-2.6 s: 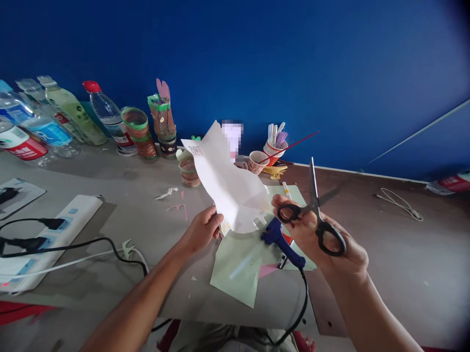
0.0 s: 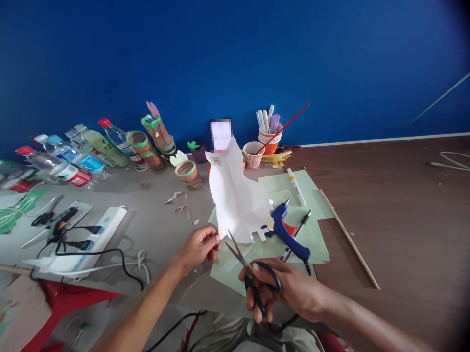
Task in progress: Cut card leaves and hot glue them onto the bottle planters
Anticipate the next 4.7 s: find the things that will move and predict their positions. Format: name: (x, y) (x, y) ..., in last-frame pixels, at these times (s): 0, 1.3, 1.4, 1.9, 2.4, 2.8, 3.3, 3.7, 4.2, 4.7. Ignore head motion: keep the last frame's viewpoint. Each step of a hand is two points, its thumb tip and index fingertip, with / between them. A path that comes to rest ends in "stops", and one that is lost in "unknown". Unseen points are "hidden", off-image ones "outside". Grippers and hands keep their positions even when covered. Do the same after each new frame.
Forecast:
black-handled scissors: (248, 270) (230, 257) stops
right hand: (250, 261)/(243, 283) (225, 253)/(218, 265) (225, 254)/(219, 268) (229, 252)/(221, 265) (229, 253)/(219, 264) (228, 256)/(219, 267) (229, 255)/(220, 266) stops

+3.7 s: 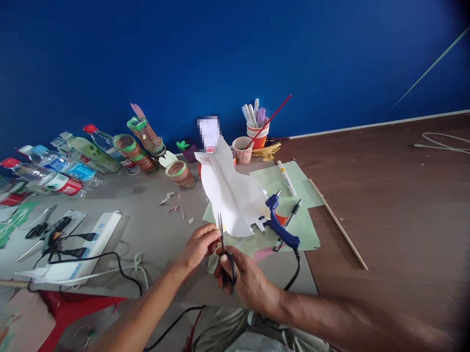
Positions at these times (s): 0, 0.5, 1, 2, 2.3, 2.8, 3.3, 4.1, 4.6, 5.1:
white card sheet: (231, 193) (231, 193) (230, 193) (222, 197) (207, 193) (197, 191) (199, 186) (196, 188) (224, 195) (219, 196)
black-handled scissors: (224, 252) (224, 253) (224, 252) (217, 253) (225, 253) (229, 245) (229, 236) (233, 236) (243, 253) (235, 252)
left hand: (223, 230)/(215, 243) (222, 231)/(214, 242) (221, 231)/(212, 242) (208, 237)/(202, 248) (208, 241)/(198, 250) (204, 240)/(195, 250) (206, 229)/(212, 228) (211, 219)/(214, 225) (217, 230)/(216, 240) (213, 233)/(216, 241)
right hand: (220, 251)/(215, 262) (221, 251)/(215, 262) (222, 249)/(215, 264) (215, 250)/(214, 266) (221, 259)/(230, 270) (233, 252)/(238, 263) (231, 241)/(226, 248) (232, 246)/(227, 242) (241, 259)/(232, 254) (239, 257)/(237, 263)

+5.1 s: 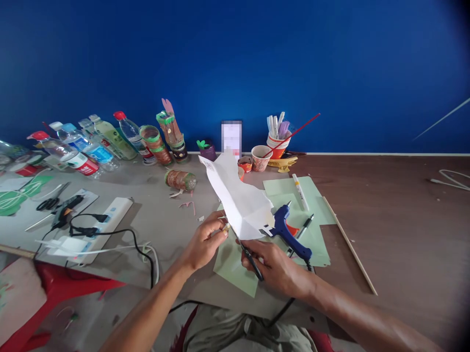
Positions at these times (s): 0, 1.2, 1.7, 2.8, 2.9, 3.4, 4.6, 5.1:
black-handled scissors: (247, 254) (247, 256) (247, 256) (247, 254) (247, 254) (247, 254) (256, 229) (252, 233)
small yellow card cutout: hidden hidden hidden hidden hidden hidden (224, 219) (235, 215)
left hand: (226, 232)/(229, 240) (225, 236)/(213, 241) (225, 235)/(219, 243) (231, 227)/(230, 230) (231, 227)/(229, 231) (229, 227)/(226, 232) (229, 218)/(226, 212) (238, 218)/(232, 212)
right hand: (249, 260)/(247, 265) (245, 260)/(247, 267) (243, 259)/(250, 269) (245, 255)/(244, 268) (244, 256)/(244, 268) (244, 259)/(241, 266) (254, 239)/(245, 233) (252, 242)/(246, 232)

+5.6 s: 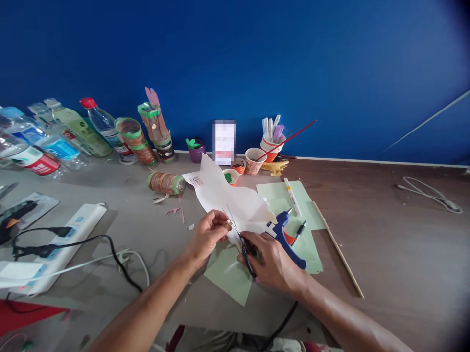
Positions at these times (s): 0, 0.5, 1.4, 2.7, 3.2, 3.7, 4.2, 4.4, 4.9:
left hand: (234, 227)/(227, 222) (236, 228)/(229, 224) (236, 228)/(227, 223) (226, 222)/(221, 218) (228, 223)/(223, 220) (227, 222)/(222, 218) (228, 222)/(222, 218) (226, 221)/(221, 216) (221, 219)/(223, 218)

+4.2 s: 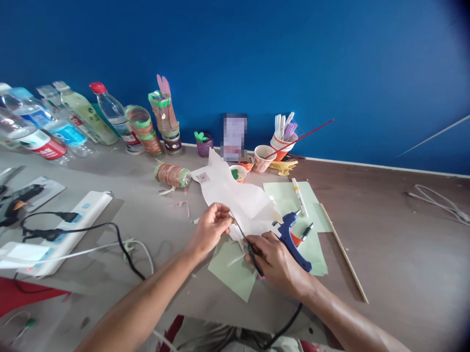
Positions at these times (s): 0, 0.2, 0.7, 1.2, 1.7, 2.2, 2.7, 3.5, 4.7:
black-handled scissors: (248, 244) (256, 238) (258, 238) (251, 242) (247, 242) (247, 243) (250, 245) (257, 238) (232, 229)
small yellow card cutout: (233, 218) (233, 219) (228, 216) (230, 220) (232, 222) (233, 224) (234, 223) (232, 223) (219, 210)
left hand: (236, 218)/(229, 214) (233, 217)/(228, 212) (228, 215)/(230, 213) (234, 216)/(230, 210) (234, 221)/(229, 205) (235, 221)/(230, 206) (234, 221)/(230, 207) (235, 220)/(236, 217) (220, 211)/(220, 207)
right hand: (250, 252)/(243, 242) (255, 247)/(247, 234) (255, 248)/(249, 235) (254, 250)/(244, 238) (249, 252)/(243, 239) (249, 252)/(245, 242) (252, 252)/(246, 242) (251, 248)/(247, 238) (236, 238)/(240, 229)

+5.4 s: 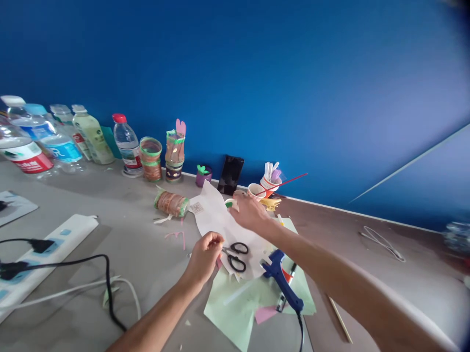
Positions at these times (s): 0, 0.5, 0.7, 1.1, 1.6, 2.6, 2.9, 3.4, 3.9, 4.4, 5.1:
right hand: (230, 210)/(234, 206) (221, 171)/(240, 167) (226, 173)/(236, 171) (227, 174)/(235, 172) (228, 173)/(235, 171) (242, 170)/(246, 155) (236, 185)/(235, 179) unknown

